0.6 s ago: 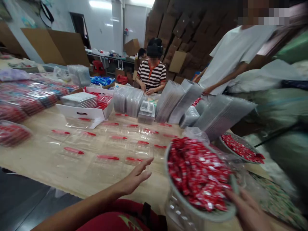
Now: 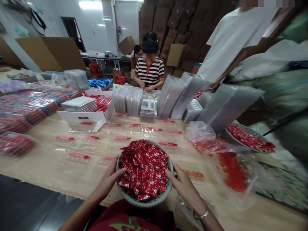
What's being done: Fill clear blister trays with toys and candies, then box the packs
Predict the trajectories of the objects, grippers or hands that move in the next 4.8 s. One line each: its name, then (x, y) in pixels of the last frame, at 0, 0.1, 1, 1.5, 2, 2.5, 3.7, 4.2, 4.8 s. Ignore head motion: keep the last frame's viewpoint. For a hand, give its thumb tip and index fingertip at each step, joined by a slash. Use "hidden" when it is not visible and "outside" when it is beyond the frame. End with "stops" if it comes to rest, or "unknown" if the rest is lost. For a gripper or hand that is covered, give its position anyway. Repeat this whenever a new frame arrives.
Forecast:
red candy packet: hidden hidden (133, 141) (155, 133) stops
red candy packet: hidden hidden hidden hidden (134, 145) (117, 140) (136, 131) stops
left hand: (124, 165)/(122, 152) (127, 164)/(126, 148) (134, 139)/(134, 142) (155, 133)/(153, 132) (141, 146)/(138, 145) (118, 135)/(116, 140) (132, 131)/(132, 128) (123, 142)/(121, 137) (128, 152)/(128, 142)
right hand: (167, 168)/(166, 163) (166, 161)/(168, 152) (183, 136)/(182, 135) (190, 151)/(188, 151) (156, 155)/(156, 156) unknown

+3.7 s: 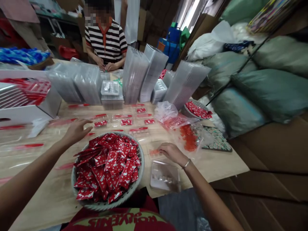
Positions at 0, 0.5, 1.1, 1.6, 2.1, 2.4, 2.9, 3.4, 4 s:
red candy packet: hidden hidden (87, 158) (72, 124) (76, 117) stops
red candy packet: hidden hidden hidden (124, 141) (109, 158) (57, 130) (62, 134) stops
red candy packet: hidden hidden hidden hidden hidden hidden (100, 160) (82, 149) (79, 151)
left hand: (92, 126)/(92, 123) (73, 148)/(72, 140) (81, 160)/(83, 146) (63, 120)/(60, 123) (93, 161)/(96, 150) (61, 129)/(57, 127) (92, 167)/(99, 152) (76, 151)/(84, 147) (104, 165)/(106, 165)
right hand: (161, 149)/(159, 151) (161, 145)/(159, 146) (134, 135)/(131, 135) (119, 147)/(124, 152) (108, 163)/(104, 159) (116, 149)/(111, 149) (111, 154)/(107, 149) (116, 159)/(113, 164) (121, 149)/(117, 148)

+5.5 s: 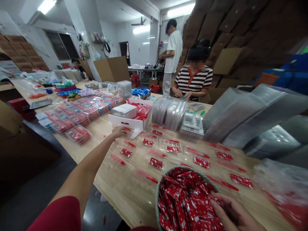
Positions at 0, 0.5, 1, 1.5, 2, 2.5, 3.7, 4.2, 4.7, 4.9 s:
round grey basket of red packets: (190, 205) (190, 205) (190, 205) (190, 205) (190, 205) (190, 205) (198, 226) outside outside outside
red candy packet: hidden (127, 144) (106, 146) stops
red candy packet: hidden hidden hidden (143, 175) (111, 170) (117, 171) (114, 169) stops
left hand: (133, 131)/(132, 130) (125, 150)/(128, 148) (113, 151)/(118, 147) (139, 176)/(135, 174) (111, 168)/(111, 164) (117, 167)/(117, 164) (144, 191)/(143, 183) (153, 155)/(150, 146) (190, 201)/(193, 193) outside

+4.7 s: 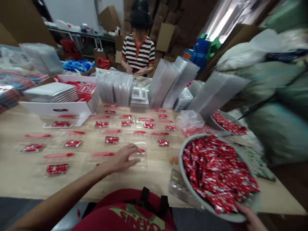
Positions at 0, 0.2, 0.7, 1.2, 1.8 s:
round grey basket of red packets: (191, 175) (201, 185) (277, 228) (245, 191) (245, 191)
small stack of clear blister trays: (182, 187) (184, 186) (187, 184) (181, 181) (186, 195)
small bunch of red candy packets: hidden hidden hidden (252, 192) (193, 175)
left hand: (136, 156)/(139, 149) (168, 172)/(174, 152) (171, 192)/(172, 187) (168, 183)/(168, 184) (198, 186)/(193, 168)

